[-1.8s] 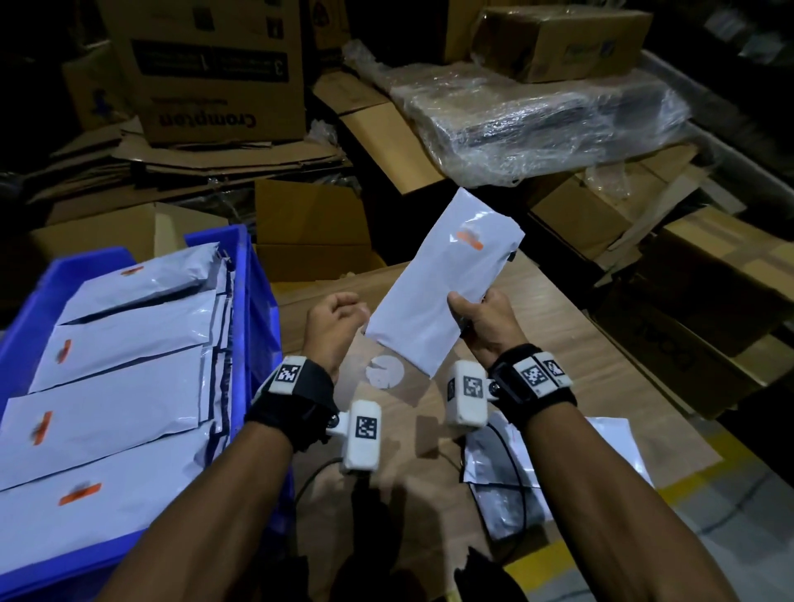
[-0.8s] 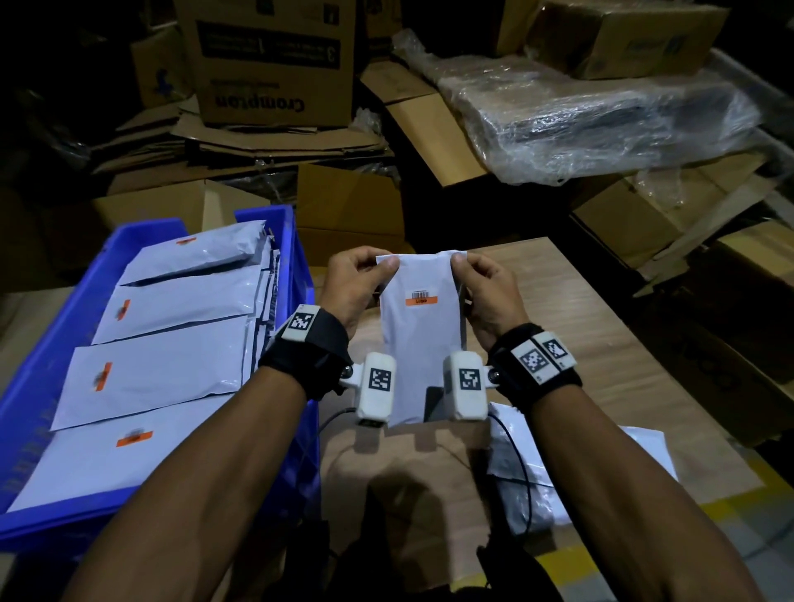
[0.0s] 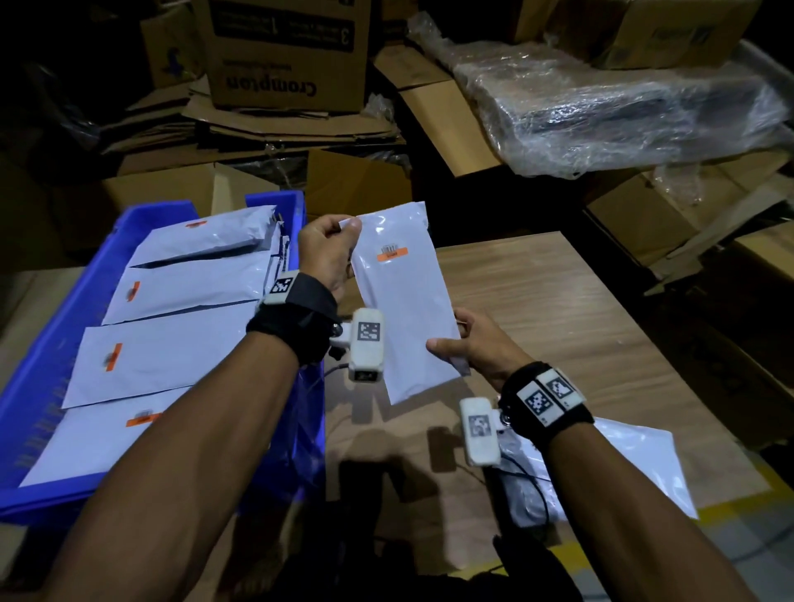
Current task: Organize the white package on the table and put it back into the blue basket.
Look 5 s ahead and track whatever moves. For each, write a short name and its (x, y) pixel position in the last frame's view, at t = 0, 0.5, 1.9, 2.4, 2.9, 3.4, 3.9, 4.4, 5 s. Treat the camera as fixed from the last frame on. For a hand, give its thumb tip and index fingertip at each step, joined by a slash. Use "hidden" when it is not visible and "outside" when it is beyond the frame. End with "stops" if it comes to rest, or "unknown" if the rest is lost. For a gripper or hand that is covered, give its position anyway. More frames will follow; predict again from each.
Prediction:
white plastic package with orange label: (406, 302) (393, 282) (207, 279) (205, 285) (207, 289) (218, 290) (220, 293) (214, 280) (201, 279)
left hand: (357, 221)/(360, 224) (309, 237)/(300, 222) (128, 305)/(134, 297) (163, 292)/(147, 284) (167, 292)/(155, 290) (179, 291)/(173, 282) (181, 295)/(175, 285) (173, 264)/(169, 260) (419, 307)/(412, 295)
right hand: (429, 344)/(426, 320) (458, 313)/(466, 292) (248, 261)/(253, 247) (226, 289)/(228, 263) (233, 280)/(236, 268) (223, 222)/(225, 212) (233, 235)/(226, 219) (239, 221)/(241, 207) (458, 355)/(470, 336)

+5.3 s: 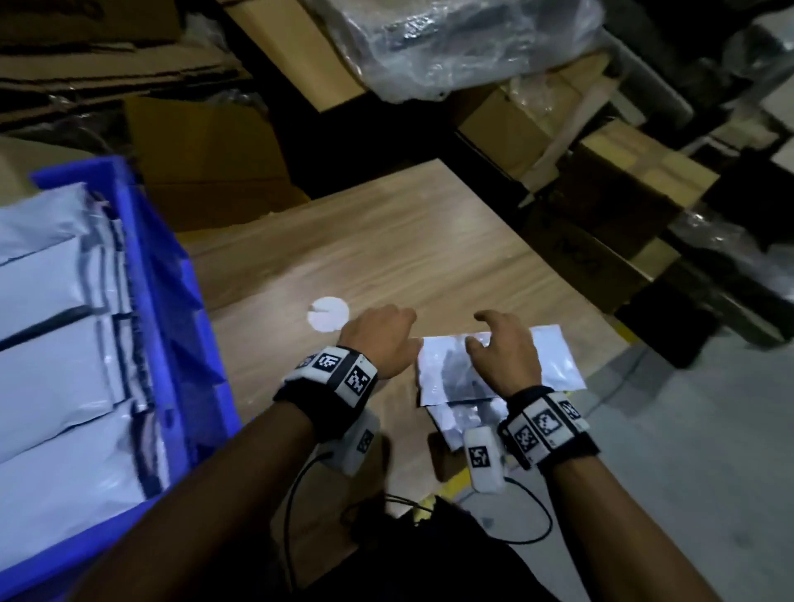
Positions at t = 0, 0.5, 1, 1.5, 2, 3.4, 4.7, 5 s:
white plastic package with orange label: (496, 364) (503, 364) (492, 346) (446, 265) (410, 262) (322, 282) (277, 282) (222, 292)
left hand: (415, 335)/(405, 319) (464, 377)/(450, 333) (460, 369)/(445, 348) (420, 319)/(410, 296) (376, 285)/(347, 259) (221, 212)/(223, 209) (157, 190)/(166, 207) (69, 205)/(83, 221)
right hand: (465, 338)/(473, 316) (535, 351)/(567, 340) (533, 308)/(545, 287) (448, 284)/(451, 274) (417, 278)/(416, 263) (376, 329)/(369, 305) (374, 287)/(367, 288) (348, 269)/(330, 276)

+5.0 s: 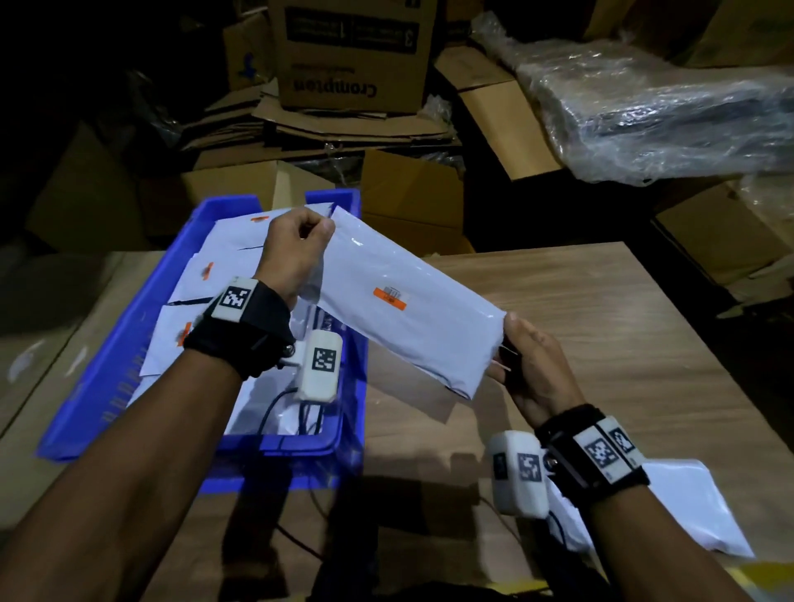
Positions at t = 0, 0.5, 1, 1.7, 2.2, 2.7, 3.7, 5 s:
white plastic package with orange label: (404, 304) (298, 304) (218, 355) (209, 402) (210, 405) (239, 398) (243, 391) (243, 391)
white plastic package with orange label: (664, 503) (664, 503) (664, 503) (664, 503) (664, 503) (664, 503) (664, 503) (630, 492)
left hand: (333, 219)/(336, 230) (178, 229)/(178, 243) (115, 325)/(120, 303) (116, 431)/(163, 410) (139, 424)/(164, 416) (174, 422)/(190, 382) (206, 309)/(214, 298) (583, 496)/(576, 448)
right hand: (503, 318)/(485, 320) (369, 307)/(386, 277) (279, 323)/(286, 296) (267, 398)/(251, 372) (262, 410)/(218, 385) (235, 354)/(206, 325) (288, 300)/(296, 287) (657, 491)/(725, 469)

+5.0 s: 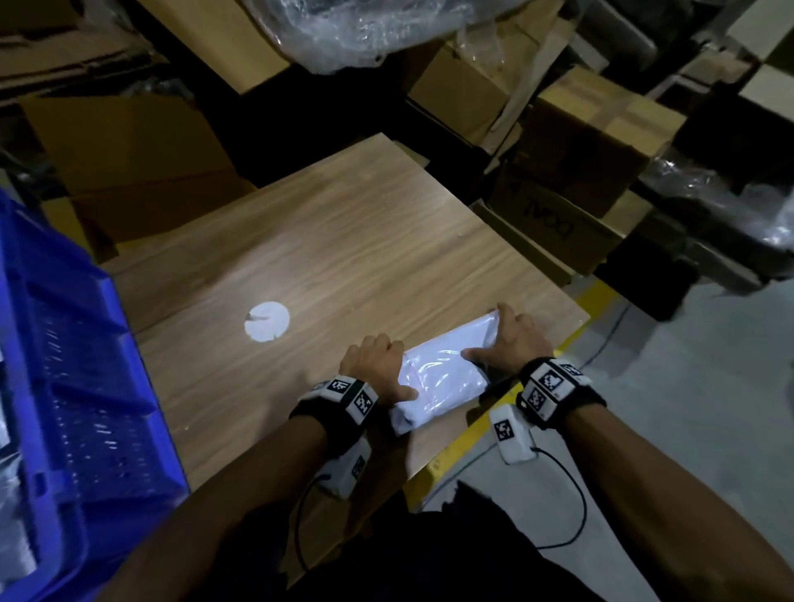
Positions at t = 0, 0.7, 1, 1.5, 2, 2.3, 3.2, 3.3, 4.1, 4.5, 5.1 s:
white plastic package with orange label: (444, 370) (422, 327) (400, 306) (369, 270) (309, 254) (298, 229) (303, 241) (320, 218) (362, 184) (358, 191) (365, 191)
left hand: (415, 393)/(399, 354) (352, 318)/(345, 304) (313, 277)/(309, 275) (294, 229)/(307, 251) (274, 249)/(272, 242) (254, 239)/(245, 223) (266, 216)/(262, 201) (283, 233)/(285, 220) (308, 291)/(301, 283) (306, 297)/(296, 286) (312, 287)/(308, 287)
right hand: (465, 354)/(503, 307) (484, 291)/(481, 284) (470, 283)/(464, 276) (424, 261)/(426, 251) (395, 320)/(379, 296) (374, 291)/(377, 301) (354, 270)/(345, 255) (359, 256)/(353, 243) (367, 244)/(372, 219) (364, 249)/(370, 225) (370, 248)/(376, 227)

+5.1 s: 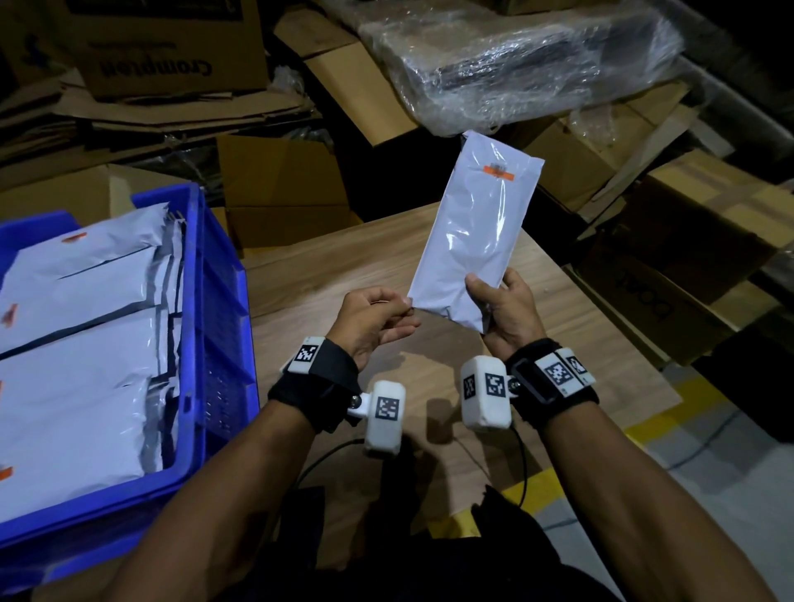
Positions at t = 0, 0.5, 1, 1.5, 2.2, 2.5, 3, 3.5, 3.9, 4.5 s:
white plastic package with orange label: (476, 231) (472, 241) (462, 243) (420, 243) (327, 235) (250, 280) (158, 301) (74, 309) (34, 321) (41, 315)
left hand: (411, 304)/(407, 303) (398, 303)/(399, 298) (388, 300)/(392, 296) (382, 298)/(380, 285) (304, 264)/(304, 260) (163, 212)/(173, 209) outside/(21, 269) outside outside (12, 413)/(24, 373)
right hand: (466, 281)/(473, 265) (463, 282)/(467, 269) (451, 286)/(458, 274) (416, 330)/(426, 276) (357, 291)/(353, 251) (310, 322)/(290, 280) (230, 299)/(250, 284) (163, 284)/(174, 260) (85, 274)/(87, 254) (109, 333)/(124, 300)

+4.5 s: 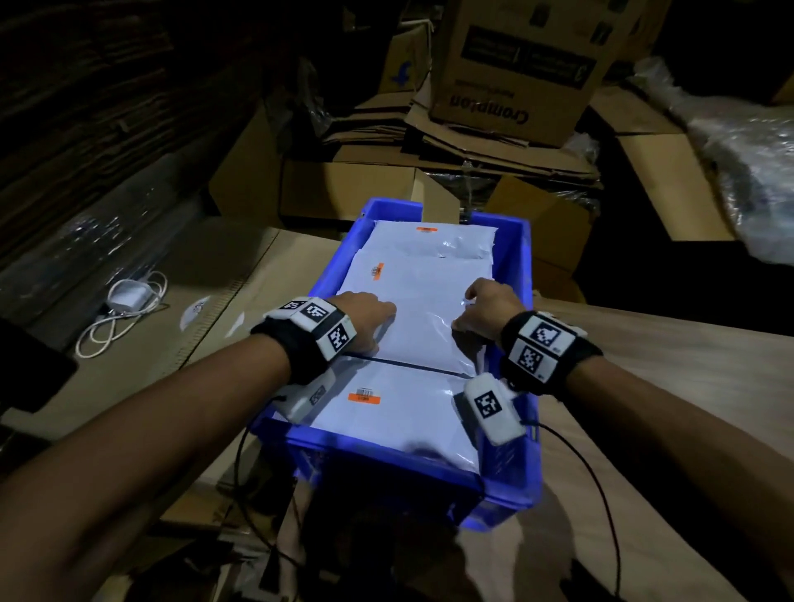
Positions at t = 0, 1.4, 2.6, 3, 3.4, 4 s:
left hand: (372, 351)/(382, 323) (355, 368)/(368, 358) (391, 323)/(392, 306) (409, 349)/(429, 318) (473, 368)/(485, 350) (497, 366)/(494, 364)
right hand: (455, 325)/(468, 302) (416, 353)/(391, 312) (437, 277)/(430, 248) (492, 327)/(500, 305) (514, 381)/(518, 343) (511, 364)/(527, 327)

